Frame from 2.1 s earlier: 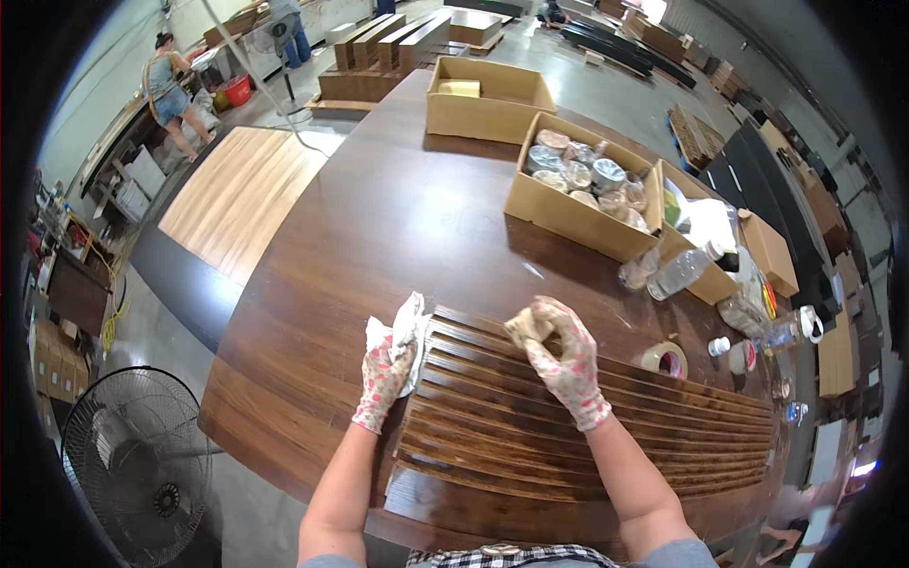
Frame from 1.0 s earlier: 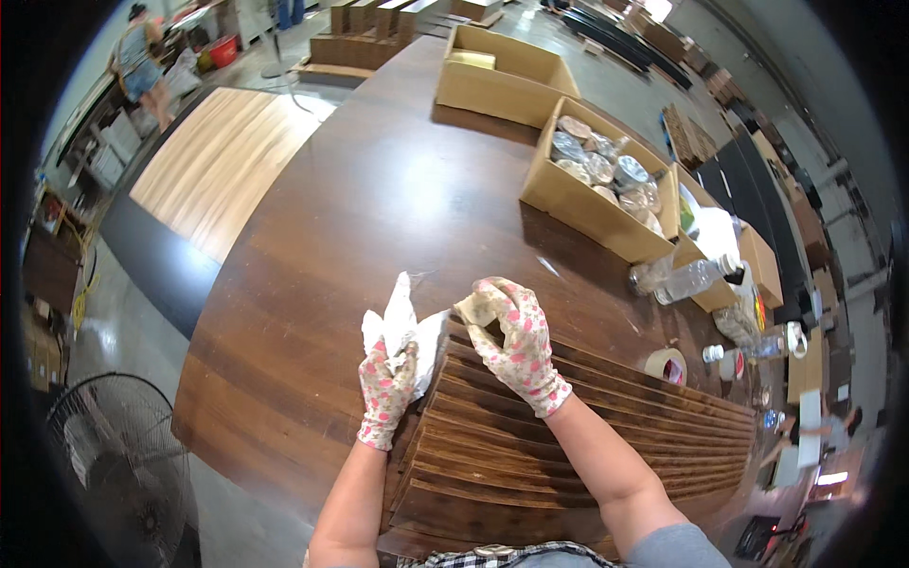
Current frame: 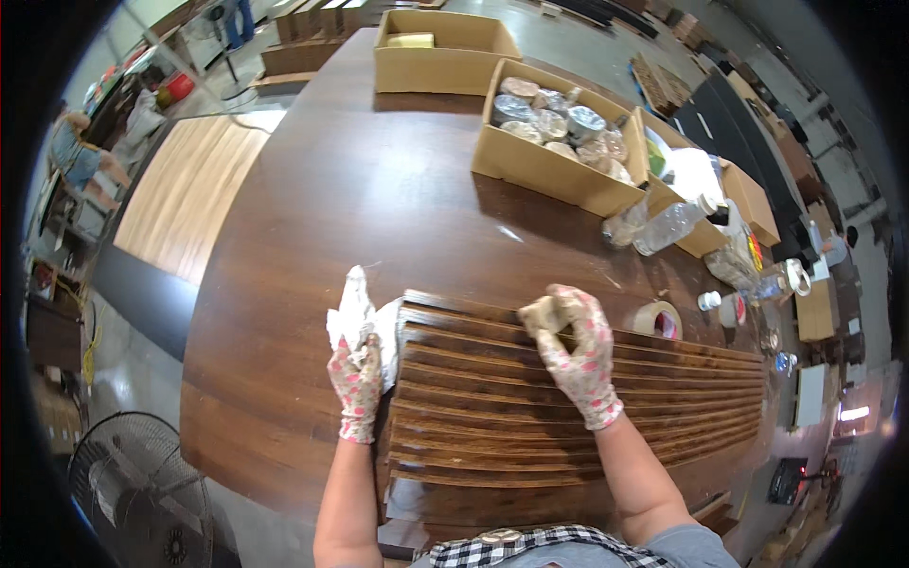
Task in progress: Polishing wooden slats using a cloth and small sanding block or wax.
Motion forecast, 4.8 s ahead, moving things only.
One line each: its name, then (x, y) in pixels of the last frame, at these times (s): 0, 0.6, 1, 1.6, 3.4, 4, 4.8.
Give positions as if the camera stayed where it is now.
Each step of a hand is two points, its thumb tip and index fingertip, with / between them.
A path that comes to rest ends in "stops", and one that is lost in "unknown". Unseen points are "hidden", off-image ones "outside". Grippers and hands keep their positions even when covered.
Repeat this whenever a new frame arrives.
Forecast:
white cloth: (362, 319) (373, 323) (375, 322) (358, 321) (539, 358) (652, 315) (742, 352)
small tan sanding block: (541, 317) (448, 312) (453, 308) (547, 324) (708, 348) (757, 364) (755, 390)
left hand: (370, 337)/(363, 330) (385, 338)/(375, 334) (386, 337)/(373, 332) (367, 338)/(358, 328) (527, 378)/(507, 364) (641, 363)/(641, 341) (747, 355)/(739, 350)
right hand: (539, 328)/(553, 290) (441, 324)/(451, 283) (442, 317)/(448, 282) (543, 321)/(561, 301) (704, 349)/(711, 335) (755, 365)/(763, 357) (747, 399)/(764, 388)

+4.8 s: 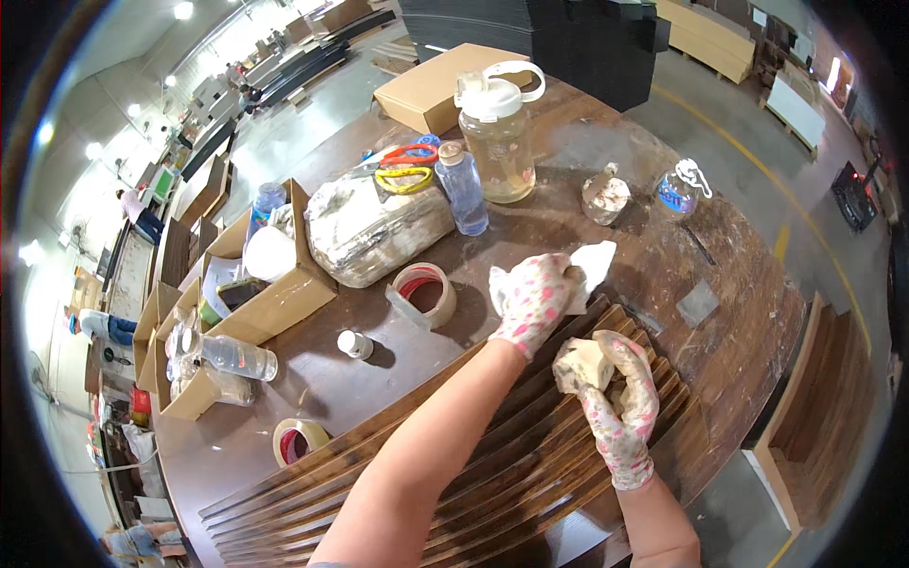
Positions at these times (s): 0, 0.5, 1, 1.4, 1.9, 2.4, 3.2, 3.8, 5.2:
white cloth: (568, 275) (409, 390) (315, 433) (271, 465) (208, 511) (213, 535) (237, 500) (288, 476) (303, 548)
small tan sanding block: (584, 365) (609, 339) (459, 289) (444, 304) (262, 474) (208, 514) (242, 499) (312, 466) (353, 439)
left hand: (579, 273)/(564, 277) (409, 401)/(408, 394) (316, 454)/(314, 448) (272, 482)/(268, 477) (200, 516)/(200, 516) (210, 547)/(212, 546) (240, 505)/(234, 501) (292, 485)/(288, 481) outside/(300, 562)
right hand: (583, 391)/(605, 343) (614, 352)/(630, 313) (465, 280)/(462, 262) (449, 296)/(453, 273) (273, 482)/(251, 454) (216, 520)/(197, 507) (249, 507)/(234, 489) (322, 475)/(301, 455) (367, 448)/(337, 422)

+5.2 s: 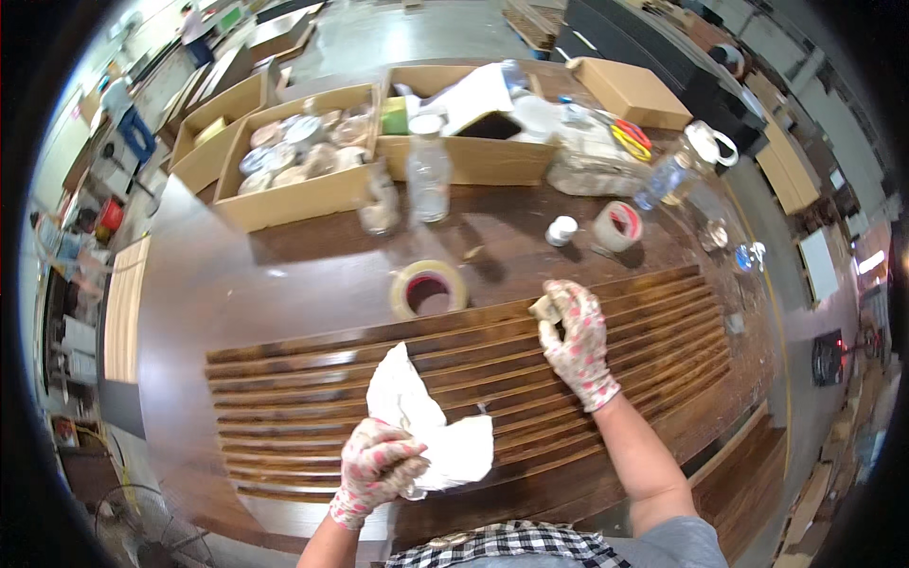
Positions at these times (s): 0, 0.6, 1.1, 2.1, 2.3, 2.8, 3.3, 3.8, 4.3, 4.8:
white cloth: (426, 426) (274, 467) (249, 361) (649, 286) (691, 282) (542, 314) (433, 410) (311, 463) (312, 462) (331, 452)
small tan sanding block: (547, 308) (206, 359) (395, 340) (695, 352) (701, 350) (704, 284) (569, 320) (255, 365) (270, 367) (372, 359)
left hand: (426, 463)/(420, 446) (280, 496)/(269, 487) (239, 363)/(235, 354) (642, 289)/(634, 283) (686, 276)/(678, 270) (528, 319)/(527, 312) (407, 425)/(404, 415) (305, 479)/(293, 470) (310, 475)/(297, 466) (322, 466)/(310, 456)
right hand: (548, 322)/(548, 286) (210, 369)/(197, 347) (405, 355)/(406, 317) (688, 364)/(706, 346) (699, 362)/(714, 344) (701, 292)/(710, 268) (566, 333)/(572, 299) (263, 374)/(243, 350) (277, 374)/(256, 351) (370, 363)/(365, 341)

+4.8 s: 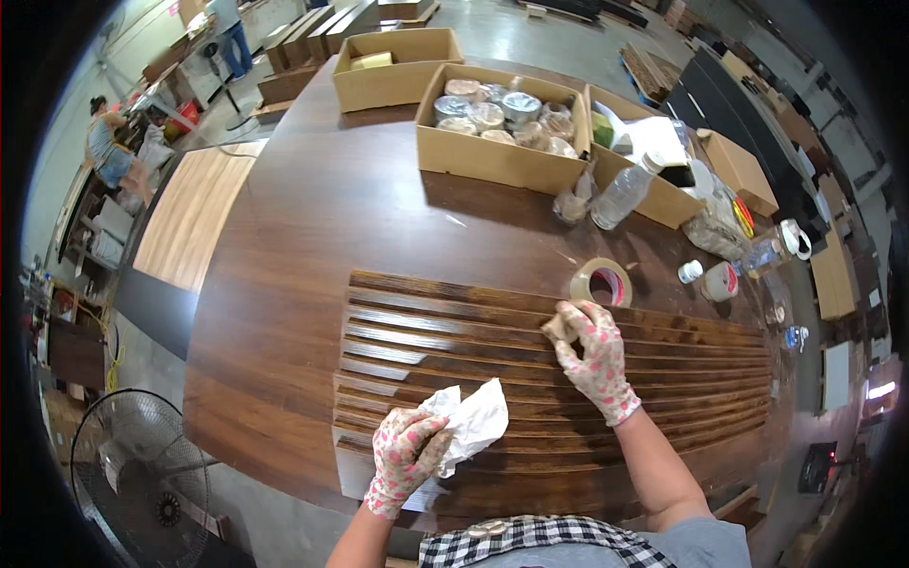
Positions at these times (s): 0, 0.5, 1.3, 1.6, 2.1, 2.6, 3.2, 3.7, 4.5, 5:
white cloth: (469, 420) (525, 413) (622, 400) (643, 397) (690, 358) (762, 356) (605, 351) (319, 321) (314, 365) (300, 363)
small tan sanding block: (558, 329) (638, 336) (746, 348) (734, 342) (772, 348) (778, 392) (744, 361) (601, 334) (403, 331) (500, 348)
left hand: (448, 435)/(442, 421) (498, 424)/(499, 413) (607, 418)/(606, 397) (627, 408)/(635, 395) (680, 359)/(689, 344) (759, 353)/(752, 348) (586, 348)/(591, 337) (306, 317)/(310, 310) (300, 365)/(298, 365) (283, 363)/(284, 361)
right hand: (552, 333)/(558, 311) (638, 338)/(642, 324) (744, 347)/(747, 339) (735, 352)/(732, 340) (771, 355)/(772, 341) (771, 405)/(788, 388) (738, 378)/(759, 355) (606, 358)/(615, 317) (404, 344)/(388, 311) (502, 360)/(495, 331)

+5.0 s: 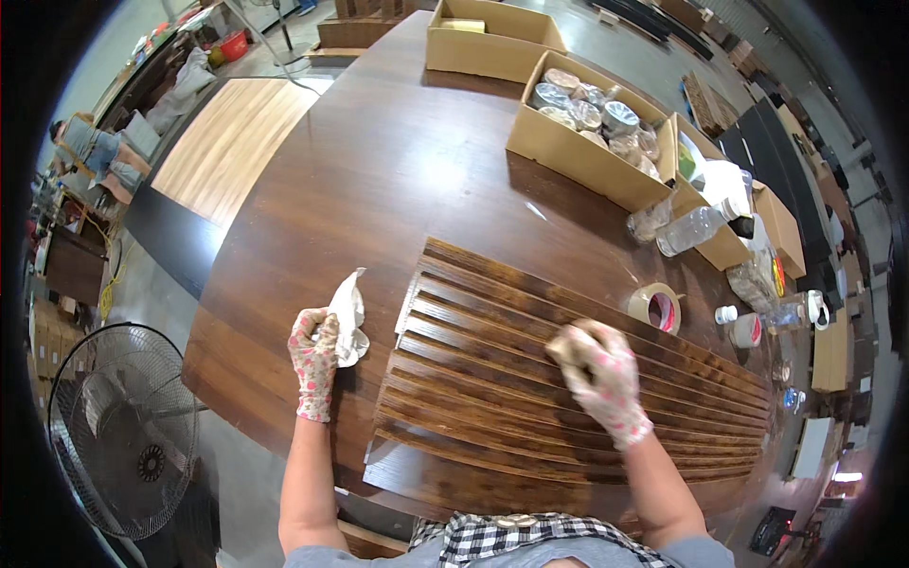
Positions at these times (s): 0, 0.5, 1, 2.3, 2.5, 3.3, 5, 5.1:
white cloth: (348, 318) (499, 334) (544, 352) (698, 399) (719, 408) (685, 400) (348, 325) (388, 322)
small tan sanding block: (567, 348) (604, 359) (685, 388) (765, 411) (773, 425) (748, 442) (577, 368) (595, 371)
left hand: (330, 315)/(330, 313) (469, 331)/(476, 316) (519, 351)/(533, 340) (691, 398)/(697, 393) (715, 405)/(717, 400) (668, 402)/(680, 397) (335, 317)/(331, 303) (367, 320)/(366, 305)
right hand: (564, 359)/(567, 332) (598, 373)/(607, 351) (678, 393)/(689, 378) (765, 416)/(766, 406) (769, 431)/(780, 423) (745, 448)/(758, 442) (572, 378)/(579, 348) (588, 384)/(600, 357)

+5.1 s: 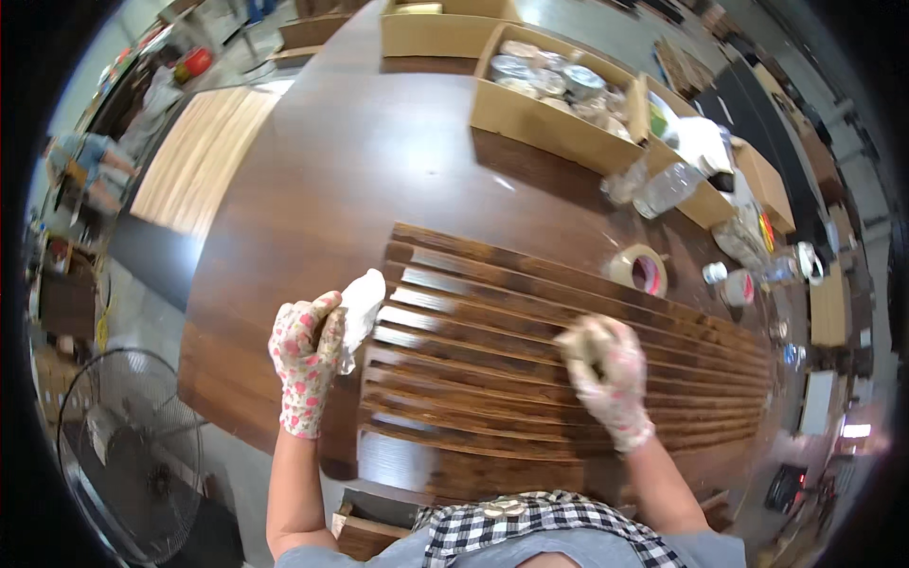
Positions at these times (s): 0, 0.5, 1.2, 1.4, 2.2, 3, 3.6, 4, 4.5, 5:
white cloth: (359, 312) (504, 334) (577, 351) (615, 360) (703, 375) (723, 370) (419, 303) (302, 328) (323, 333) (318, 331)
small tan sanding block: (577, 341) (641, 356) (700, 368) (723, 371) (772, 380) (760, 403) (679, 365) (463, 345) (428, 339) (496, 350)
left hand: (338, 313)/(335, 298) (487, 348)/(494, 336) (573, 360)/(579, 348) (611, 367)/(619, 357) (703, 375)/(706, 369) (724, 378)/(722, 369) (408, 307)/(413, 307) (287, 318)/(288, 314) (316, 324)/(309, 321) (307, 322)/(303, 318)
right hand: (571, 355)/(580, 325) (635, 365)/(646, 346) (698, 374)/(698, 366) (716, 377)/(723, 364) (769, 381)/(777, 374) (757, 406)/(769, 404) (671, 379)/(700, 353) (458, 361)/(467, 320) (419, 346)/(428, 312) (485, 351)/(502, 328)

